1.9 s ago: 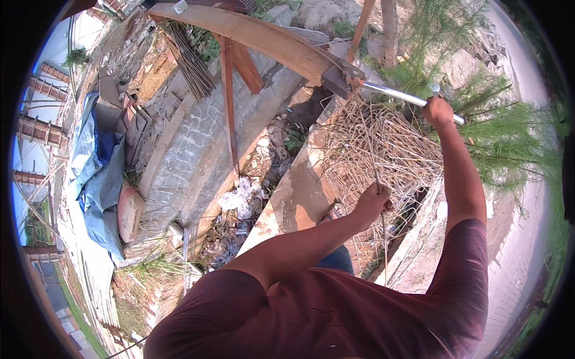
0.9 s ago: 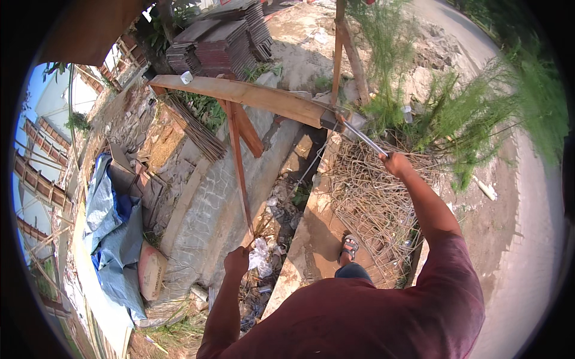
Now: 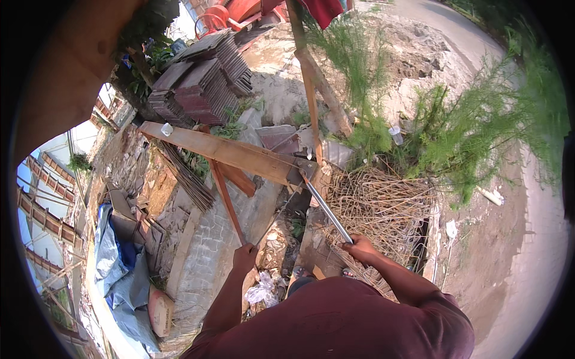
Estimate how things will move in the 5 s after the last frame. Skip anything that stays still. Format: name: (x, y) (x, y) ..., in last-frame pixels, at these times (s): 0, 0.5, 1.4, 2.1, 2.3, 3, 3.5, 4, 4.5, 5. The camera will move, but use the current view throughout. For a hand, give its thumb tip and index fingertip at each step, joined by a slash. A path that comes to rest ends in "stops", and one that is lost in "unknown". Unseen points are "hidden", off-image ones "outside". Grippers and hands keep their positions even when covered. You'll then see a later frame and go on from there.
silver metal rebar bending lever: (329, 213) (329, 107) (355, 148) (351, 166) (355, 168) (374, 181) (377, 182) (370, 169) (365, 164) (362, 159)
thin steel rebar rod: (295, 168) (205, 125) (283, 165) (293, 165) (292, 164) (293, 165) (293, 168) (293, 168) (291, 167) (289, 158)
left hand: (259, 249)/(254, 251) (215, 253)/(219, 265) (252, 256)/(254, 266) (232, 225)/(230, 235) (243, 212)/(244, 223) (263, 193)/(260, 203) (259, 194)/(257, 205) (258, 195)/(256, 204) (257, 195)/(256, 203) (324, 237)/(321, 232)
right hand: (341, 244)/(346, 247) (342, 152)/(350, 147) (371, 178)/(380, 179) (357, 200)/(367, 205) (355, 201)/(366, 208) (387, 202)/(394, 203) (400, 171)/(402, 167) (387, 151)/(386, 149) (386, 152)/(387, 147) (385, 154)/(386, 152)

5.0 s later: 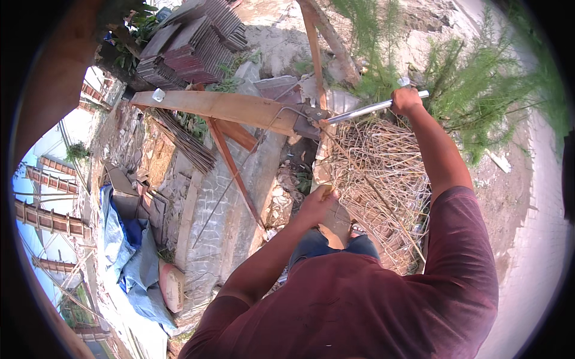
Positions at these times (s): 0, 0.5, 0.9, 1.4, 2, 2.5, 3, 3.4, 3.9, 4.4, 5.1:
silver metal rebar bending lever: (373, 109) (375, 127) (347, 151) (354, 166) (349, 169) (359, 165) (362, 169) (360, 170) (358, 135) (380, 85) (384, 81)
thin steel rebar rod: (292, 109) (294, 117) (290, 114) (294, 108) (294, 108) (284, 112) (291, 110) (296, 110) (282, 54) (250, 7) (225, 57)
left hand: (338, 193)/(333, 189) (336, 237)/(331, 236) (258, 217)/(255, 216) (258, 228)/(256, 229) (227, 207)/(226, 206) (234, 180)/(243, 187) (240, 186)/(245, 191) (242, 190)/(246, 195) (239, 192)/(244, 199) (291, 82)/(294, 79) (190, 81)/(193, 83)
right hand: (397, 104)/(398, 102) (400, 134)/(401, 134) (369, 172)/(381, 171) (378, 192)/(382, 202) (366, 203)/(370, 214) (375, 199)/(380, 212) (376, 205)/(382, 221) (373, 205)/(379, 223) (363, 187)/(371, 192) (348, 137)/(352, 141) (369, 132)/(375, 137)

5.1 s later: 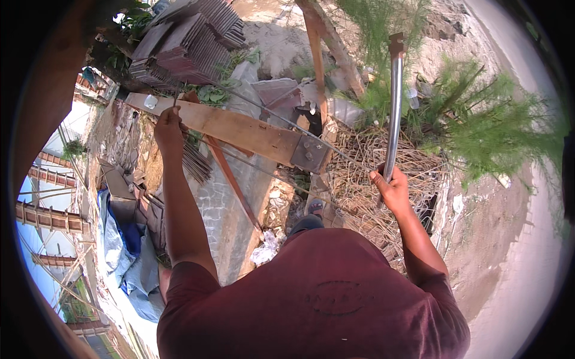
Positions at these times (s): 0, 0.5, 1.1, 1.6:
silver metal rebar bending lever: (395, 117) (353, 133) (346, 127) (403, 166)
thin steel rebar rod: (211, 85) (236, 123) (219, 112) (219, 112)
left hand: (175, 109)/(180, 108) (223, 143)/(218, 148) (205, 130)/(198, 133) (204, 125)/(203, 133)
right hand: (372, 174)/(378, 179) (357, 179)/(365, 180) (350, 171)/(359, 171) (433, 168)/(440, 169)

